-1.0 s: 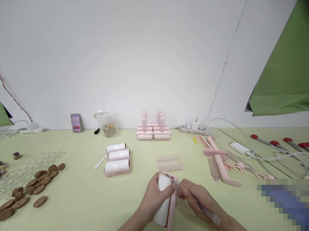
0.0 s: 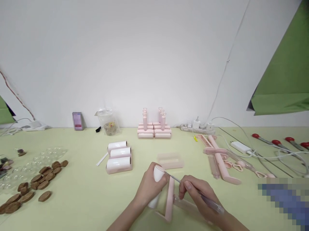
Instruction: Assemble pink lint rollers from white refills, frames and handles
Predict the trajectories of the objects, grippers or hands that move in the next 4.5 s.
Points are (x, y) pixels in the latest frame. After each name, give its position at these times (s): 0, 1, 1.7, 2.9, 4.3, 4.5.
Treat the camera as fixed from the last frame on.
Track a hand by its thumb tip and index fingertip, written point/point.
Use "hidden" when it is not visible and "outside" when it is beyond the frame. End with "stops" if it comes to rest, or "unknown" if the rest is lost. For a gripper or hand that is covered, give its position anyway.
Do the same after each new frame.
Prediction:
clear-handled screwdriver: (199, 194) (202, 144) (187, 135) (190, 183) (214, 180) (218, 180)
white lint refill roll: (156, 187) (165, 150) (172, 145) (125, 183) (117, 175) (117, 175)
pink roller frame: (169, 199) (169, 199) (169, 199) (171, 199) (148, 174) (175, 165)
clear roller handle: (186, 207) (186, 207) (186, 207) (190, 209) (205, 178) (207, 173)
translucent pink roller cover: (170, 160) (170, 160) (170, 160) (129, 190) (117, 182) (117, 182)
round pink end plug: (160, 169) (179, 159) (179, 159) hidden hidden hidden
left hand: (164, 175)/(162, 172) (175, 152)/(170, 148) (178, 149)/(178, 140) (127, 189)/(136, 172) (159, 168)/(158, 165) (180, 165)/(177, 165)
right hand: (184, 182)/(184, 198) (194, 135)/(200, 145) (178, 133)/(175, 126) (184, 196)/(181, 190) unknown

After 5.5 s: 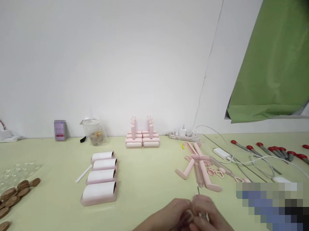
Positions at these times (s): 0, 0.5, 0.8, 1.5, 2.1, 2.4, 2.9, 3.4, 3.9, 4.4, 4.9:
clear-handled screwdriver: (202, 205) (220, 191) (219, 159) hidden hidden hidden (190, 172) (208, 194) (189, 205) (189, 222) (178, 215)
clear roller handle: (186, 219) (193, 222) (200, 199) (201, 185) (194, 183) stops
pink hanging loop cap: (191, 216) (213, 207) hidden hidden hidden (242, 182) stops
white lint refill roll: (151, 144) (151, 144) (151, 144) (151, 144) (152, 158) (156, 171) (155, 163) (146, 213) (148, 214) (149, 217) (151, 198)
pink roller frame: hidden hidden hidden (150, 140) (153, 153) (156, 165) (158, 158) (158, 214) (160, 214) (161, 222) (164, 207)
clear roller handle: hidden hidden hidden (151, 130) (156, 143) (158, 151) (181, 162) (181, 218) hidden hidden hidden
translucent pink roller cover: hidden hidden hidden (151, 147) (154, 161) (157, 174) (152, 171) (153, 166) stops
pink hanging loop cap: hidden hidden hidden hidden (158, 134) (160, 141) (201, 162) (209, 225) hidden hidden hidden
left hand: (195, 212)/(196, 221) outside/(196, 229) (202, 204)/(201, 195) (216, 197)/(196, 163) (158, 175)/(148, 162) (157, 174)/(147, 159) (145, 169)/(142, 162) (158, 193)/(156, 189) (162, 196)/(159, 189) (166, 204)/(163, 193) (161, 183)/(156, 177)
right hand: (194, 210)/(186, 204) (203, 178)/(210, 200) (209, 155)/(215, 168) (172, 139)/(172, 139) (158, 156)/(159, 151) (155, 165)/(157, 158) (169, 164)/(167, 163) (185, 181)/(181, 184) (170, 200)/(169, 200) (169, 207)/(161, 211) (169, 195)/(161, 195)

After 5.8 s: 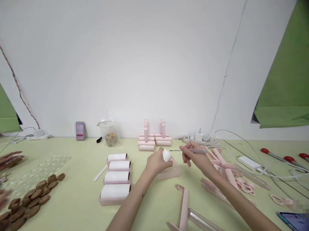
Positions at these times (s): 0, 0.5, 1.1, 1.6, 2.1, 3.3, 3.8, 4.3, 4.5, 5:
clear-handled screwdriver: (190, 151) (184, 144) (172, 147) (165, 148) (187, 166) (214, 216) (214, 230) (280, 227) (238, 202) (220, 218)
white lint refill roll: (164, 159) (169, 154) (163, 150) (156, 142) (164, 150) hidden (115, 208) stops
pink roller frame: (184, 209) (184, 209) (184, 209) (184, 209) (184, 209) (183, 210) (182, 221) (165, 230) (180, 197) (185, 191)
clear roller handle: (205, 221) (205, 221) (205, 221) (205, 221) (205, 221) (202, 221) outside (253, 223) (228, 195) (193, 230)
translucent pink roller cover: (170, 171) (170, 171) (170, 171) (170, 171) (170, 171) hidden (115, 219) stops
round pink end plug: (168, 152) (167, 161) (167, 173) hidden hidden hidden hidden hidden hidden hidden
left hand: (171, 162)/(166, 156) (175, 158)/(174, 150) (168, 151)/(163, 143) (161, 141)/(155, 134) (170, 150)/(166, 142) unknown
right hand: (180, 148)/(185, 152) (177, 143)/(177, 146) (175, 138)/(173, 136) (162, 153)/(161, 149) (172, 166)/(172, 161) outside/(200, 220) outside/(190, 225) (247, 228)/(233, 224) (224, 199)/(216, 187) outside

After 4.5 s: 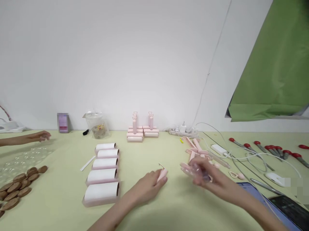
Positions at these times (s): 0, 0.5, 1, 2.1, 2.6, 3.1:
clear-handled screwdriver: (204, 176) (189, 189) (211, 218) (231, 185) hidden hidden
pink roller frame: (161, 178) (165, 171) (171, 171) (173, 174) (194, 166) hidden
clear roller handle: (197, 172) (168, 200) (186, 224) (168, 187) (195, 173) hidden
pink hanging loop cap: (242, 217) (213, 219) (190, 220) (212, 186) stops
left hand: (165, 178)/(165, 177) (167, 171)/(173, 179) outside (186, 216)/(170, 165) (204, 183)/(186, 154) (185, 188)/(173, 160)
right hand: (194, 175)/(189, 167) (176, 209)/(164, 208) (193, 210)/(181, 202) (216, 190)/(206, 180) unknown

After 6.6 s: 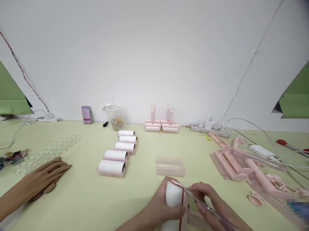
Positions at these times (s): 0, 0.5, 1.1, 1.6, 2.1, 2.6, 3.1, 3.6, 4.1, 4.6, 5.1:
clear-handled screwdriver: (205, 206) (196, 203) (188, 199) (186, 200) (195, 214) (216, 188) (202, 174) (203, 175) (145, 185) (169, 160) (220, 145)
white lint refill roll: (172, 205) (173, 207) (168, 203) (169, 206) (161, 194) (165, 167) (164, 163) (165, 164) (129, 147) (135, 150) (174, 163)
pink roller frame: (184, 209) (185, 213) (179, 210) (178, 211) (179, 210) (182, 205) stops
translucent pink roller cover: (170, 166) (170, 166) (170, 166) (170, 166) (170, 166) (170, 166) (170, 166) (170, 166) (170, 166) (170, 166) (175, 172)
round pink end plug: hidden hidden hidden hidden hidden hidden (167, 156) (169, 158) (175, 170) hidden hidden
round pink end plug: hidden hidden hidden hidden hidden hidden hidden hidden (130, 189) (160, 162) hidden
left hand: (183, 211)/(182, 190) (183, 208)/(182, 192) (182, 196)/(176, 183) (181, 196)/(174, 183) (174, 183)/(162, 173) (173, 170)/(166, 161) (171, 165)/(165, 157) (170, 168)/(165, 160) (131, 142)/(127, 133) (138, 145)/(134, 137) (180, 167)/(183, 155)

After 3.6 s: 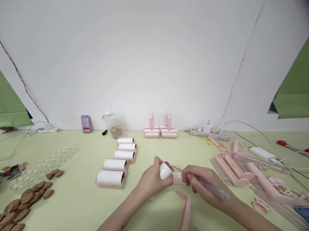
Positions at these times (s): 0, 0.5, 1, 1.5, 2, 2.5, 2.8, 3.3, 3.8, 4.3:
clear-handled screwdriver: (203, 183) (145, 197) (169, 168) (216, 151) (206, 171) (222, 188) (232, 199) (247, 219) outside (248, 211)
white lint refill roll: (164, 173) (126, 157) (133, 160) (173, 171) (153, 194) (103, 201) (105, 198) stops
pink roller frame: (185, 214) (185, 214) (185, 214) (185, 214) (185, 214) (185, 214) (184, 221) (185, 220) (184, 200) (188, 203)
clear roller handle: outside outside outside outside (207, 222) (214, 207) (218, 199) (185, 207) (204, 228) outside
translucent pink roller cover: (177, 175) (177, 175) (177, 175) (175, 182) (156, 203) (105, 211) (104, 208) stops
pink hanging loop cap: hidden hidden hidden hidden hidden hidden hidden (185, 179) (210, 223) (225, 211)
round pink end plug: (168, 166) (176, 178) hidden hidden hidden hidden hidden hidden hidden hidden
round pink end plug: hidden (130, 202) (160, 170) hidden hidden hidden hidden hidden hidden hidden
left hand: (170, 177)/(164, 169) (129, 151)/(125, 142) (137, 154)/(132, 146) (180, 175)/(183, 162) (157, 202)/(160, 178) (122, 211)/(126, 186) (190, 196)/(181, 184) (193, 185)/(192, 191) (216, 227)/outside outside
right hand: (187, 175)/(187, 185) (135, 209)/(141, 198) (161, 173)/(163, 171) (198, 144)/(200, 146) (189, 171)/(190, 174) unknown

